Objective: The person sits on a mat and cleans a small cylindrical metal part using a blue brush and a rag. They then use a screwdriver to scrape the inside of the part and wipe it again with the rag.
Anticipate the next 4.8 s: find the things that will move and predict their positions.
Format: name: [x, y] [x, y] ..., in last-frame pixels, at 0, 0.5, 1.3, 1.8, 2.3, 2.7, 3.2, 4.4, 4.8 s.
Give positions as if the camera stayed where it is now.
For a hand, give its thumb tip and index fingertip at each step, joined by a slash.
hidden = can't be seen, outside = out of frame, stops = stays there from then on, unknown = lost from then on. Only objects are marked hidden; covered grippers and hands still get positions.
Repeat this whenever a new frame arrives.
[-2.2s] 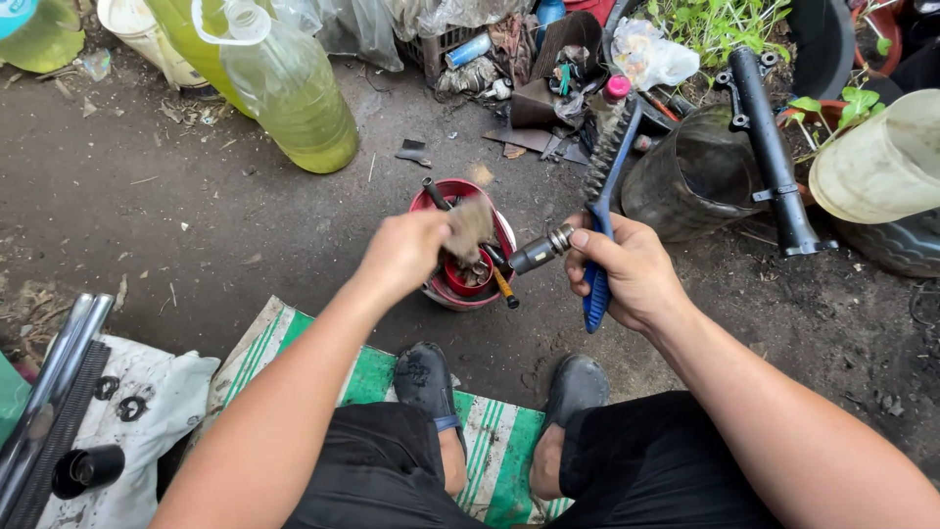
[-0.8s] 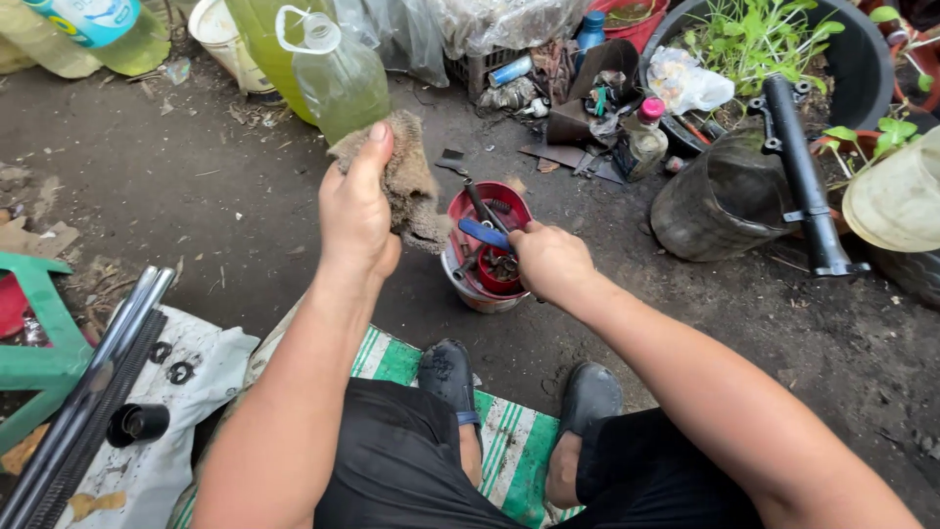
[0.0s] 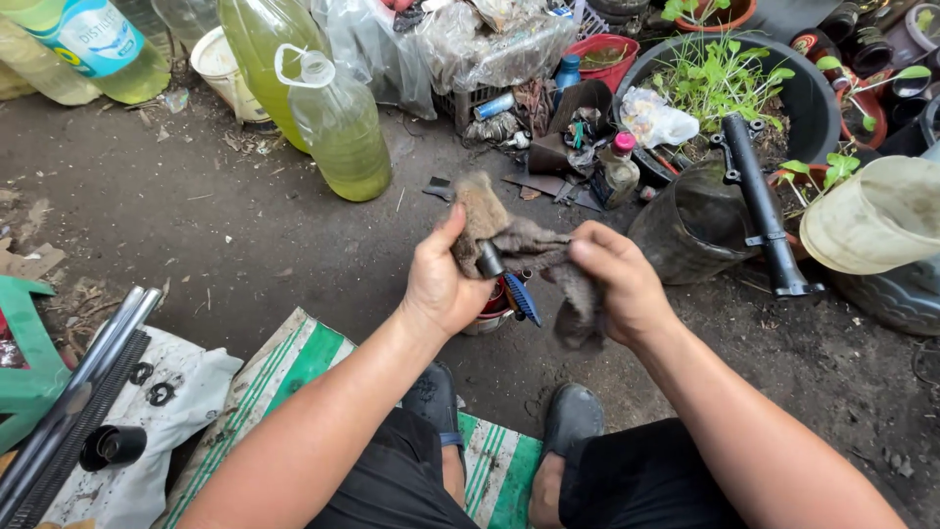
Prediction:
small cylindrical metal part: [486, 257] [551, 259] [557, 251] [589, 281] [561, 254] [568, 275] [564, 272] [570, 246] [560, 266]
brown rag: [517, 242] [532, 234] [528, 249] [560, 265] [548, 271] [549, 289] [551, 306] [564, 312] [563, 324]
left hand: [460, 204]/[485, 195] [462, 211]/[489, 220] [501, 249]/[504, 249] [538, 276]/[551, 244] [520, 249]/[522, 248] [532, 275]/[536, 258] [532, 268]/[534, 258] [529, 277]/[518, 247] [544, 274]/[542, 262]
right hand: [569, 249]/[557, 259] [533, 275]/[557, 229] [556, 269]/[568, 237] [552, 289]/[570, 259] [567, 299]/[561, 233] [554, 291]/[557, 262] [553, 284]/[558, 257] [604, 246]/[571, 257] [597, 269]/[571, 269]

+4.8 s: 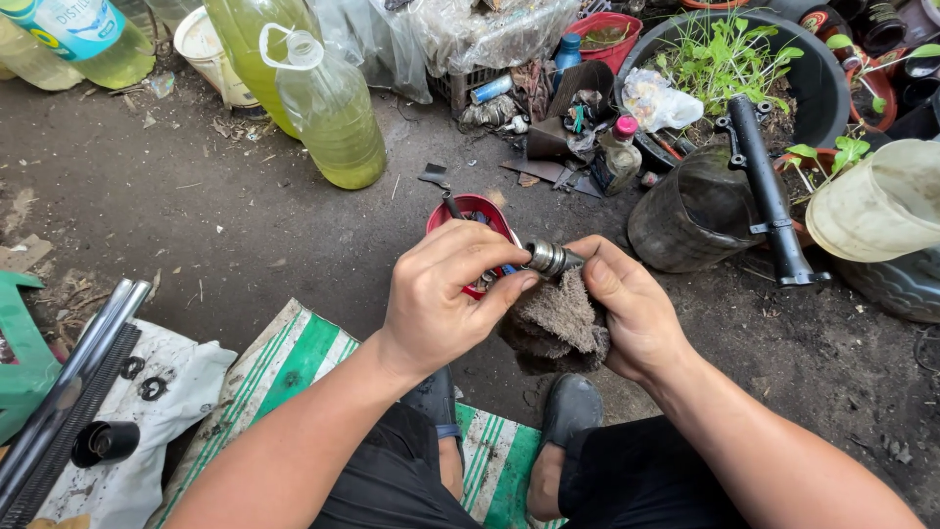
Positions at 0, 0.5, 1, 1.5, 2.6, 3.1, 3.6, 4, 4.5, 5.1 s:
small cylindrical metal part: [552, 259] [556, 255] [590, 282] [568, 329] [356, 177] [354, 178] [377, 185] [386, 190] [473, 190] [634, 225]
brown rag: [555, 319] [556, 320] [562, 330] [545, 381] [469, 346] [440, 207] [447, 229] stops
orange-handled screwdriver: hidden hidden hidden hidden hidden hidden hidden hidden [590, 289] [730, 352]
left hand: [535, 269]/[532, 256] [400, 194]/[397, 215] [518, 296]/[539, 269] [581, 353]/[586, 296] [369, 188]/[356, 170] [367, 182]/[353, 167] [389, 196]/[375, 174] [378, 184]/[386, 168] [473, 145]/[482, 172] [657, 171]/[645, 203]
right hand: [592, 260]/[565, 260] [596, 254]/[562, 261] [606, 254]/[570, 262] [538, 314]/[532, 320] [483, 349]/[447, 305] [456, 190]/[454, 168] [494, 286]/[499, 287] [495, 297]/[507, 295] [623, 298]/[617, 293] [741, 370]/[716, 338]

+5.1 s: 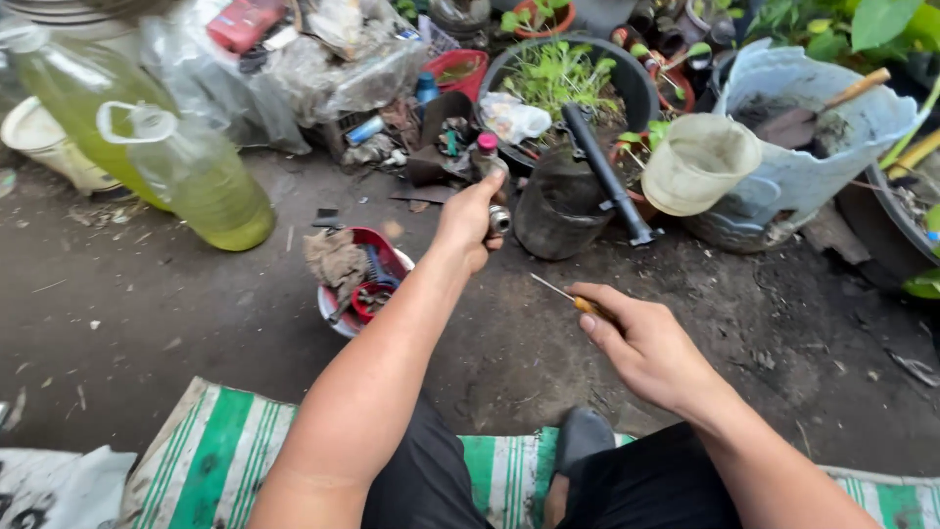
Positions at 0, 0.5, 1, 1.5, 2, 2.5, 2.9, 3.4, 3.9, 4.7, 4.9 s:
small cylindrical metal part: [496, 220] [568, 241] [529, 242] [533, 251] [534, 247] [531, 237] [529, 231] [524, 222] [509, 213] [523, 236] [521, 239]
orange-handled screwdriver: [582, 304] [633, 288] [595, 272] [591, 274] [592, 268] [581, 270] [572, 269] [576, 253] [577, 259] [571, 266] [566, 268]
left hand: [501, 171]/[500, 200] [579, 195]/[573, 224] [539, 193]/[534, 225] [539, 199]/[530, 231] [541, 202]/[537, 229] [546, 181]/[544, 211] [538, 176]/[542, 204] [517, 164]/[527, 191] [499, 155]/[508, 185] [531, 179]/[528, 214] [529, 177]/[528, 214]
right hand: [592, 316]/[570, 296] [637, 287]/[619, 282] [598, 272]/[590, 266] [598, 276]/[591, 267] [600, 270]/[589, 261] [587, 272]/[569, 265] [574, 269]/[559, 264] [571, 253]/[564, 246] [572, 260]/[570, 252] [577, 273]/[569, 262] [571, 272]/[561, 260]

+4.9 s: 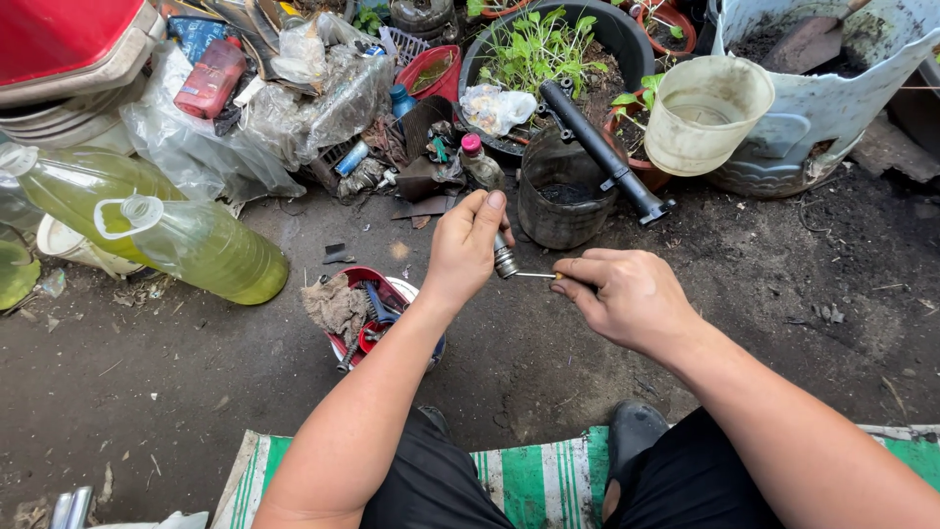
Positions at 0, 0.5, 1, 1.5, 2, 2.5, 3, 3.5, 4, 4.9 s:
small cylindrical metal part: [502, 256] [501, 245] [496, 239] [479, 231] [457, 205] [486, 229] [497, 236] [496, 228] [464, 216] [390, 213]
orange-handled screwdriver: [558, 276] [559, 269] [560, 269] [567, 268] [571, 277] [567, 259] [562, 256] [562, 261] [571, 285] [517, 224]
left hand: [496, 190]/[505, 227] [484, 184]/[499, 216] [471, 181]/[489, 214] [451, 175]/[471, 205] [445, 178]/[463, 205] [481, 186]/[478, 231] [491, 190]/[491, 237] [493, 192]/[484, 220] [453, 187]/[452, 207] [363, 186]/[371, 208]
right hand: [564, 280]/[552, 268] [560, 272]/[551, 263] [561, 272]/[549, 265] [567, 272]/[557, 262] [584, 284]/[576, 290] [578, 265]/[558, 255] [569, 258]/[552, 250] [571, 269]/[555, 266] [571, 284]/[566, 290] [508, 245]/[515, 229]

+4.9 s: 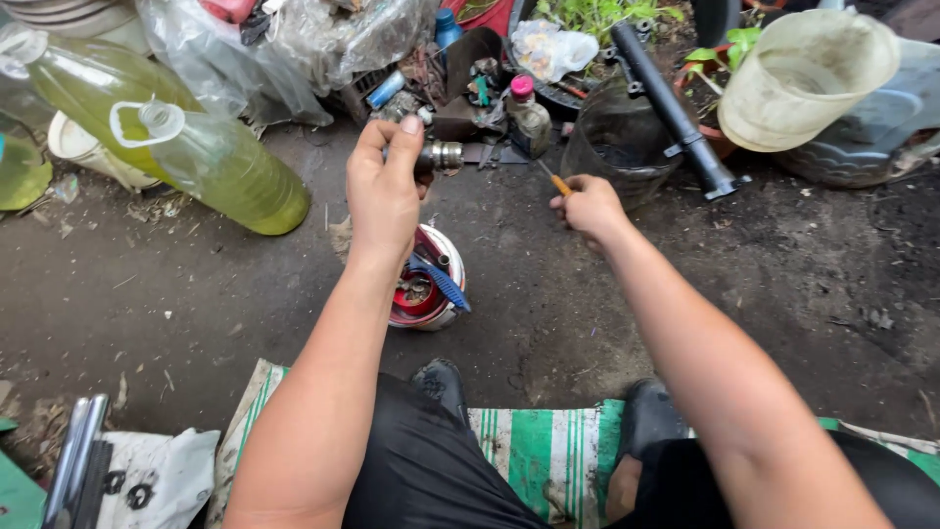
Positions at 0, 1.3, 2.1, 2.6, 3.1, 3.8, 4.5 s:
small cylindrical metal part: [439, 154] [469, 163] [511, 173] [516, 177] [510, 171] [501, 165] [508, 163]
orange-handled screwdriver: [560, 184] [605, 209] [598, 202] [596, 199] [593, 207] [594, 210] [598, 215]
left hand: [414, 119]/[418, 146] [457, 128]/[466, 162] [491, 138]/[505, 172] [503, 143]/[507, 178] [493, 129]/[508, 154] [482, 125]/[499, 149] [484, 139]/[496, 143]
right hand: [548, 205]/[556, 188] [616, 223]/[603, 225] [609, 210]/[593, 222] [606, 207]/[592, 209] [604, 215]/[591, 222] [605, 222]/[588, 244] [607, 224]/[593, 246]

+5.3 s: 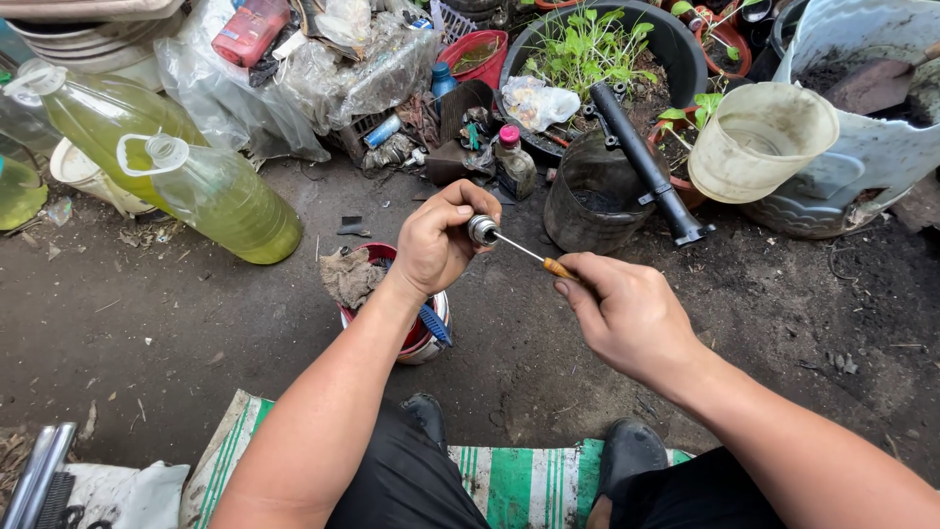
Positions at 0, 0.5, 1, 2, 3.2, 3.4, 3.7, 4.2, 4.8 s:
small cylindrical metal part: [482, 229] [481, 240] [486, 257] [468, 239] [457, 229] [465, 233] [477, 239] [487, 240] [494, 214]
orange-handled screwdriver: [552, 266] [539, 280] [544, 291] [578, 268] [566, 269] [560, 264] [552, 270] [546, 272] [544, 265]
left hand: [471, 212]/[485, 208] [476, 221]/[487, 221] [497, 233]/[507, 238] [463, 219]/[478, 214] [464, 211]/[472, 200] [470, 213]/[478, 203] [478, 217]/[489, 209] [481, 216]/[499, 212] [470, 192]/[488, 189]
right hand: [565, 280]/[554, 272] [551, 295]/[544, 285] [559, 303]/[552, 301] [592, 279]/[579, 290] [579, 280]/[562, 283] [574, 276]/[553, 267] [566, 281]/[548, 265] [560, 285]/[548, 269] [555, 272]/[531, 287]

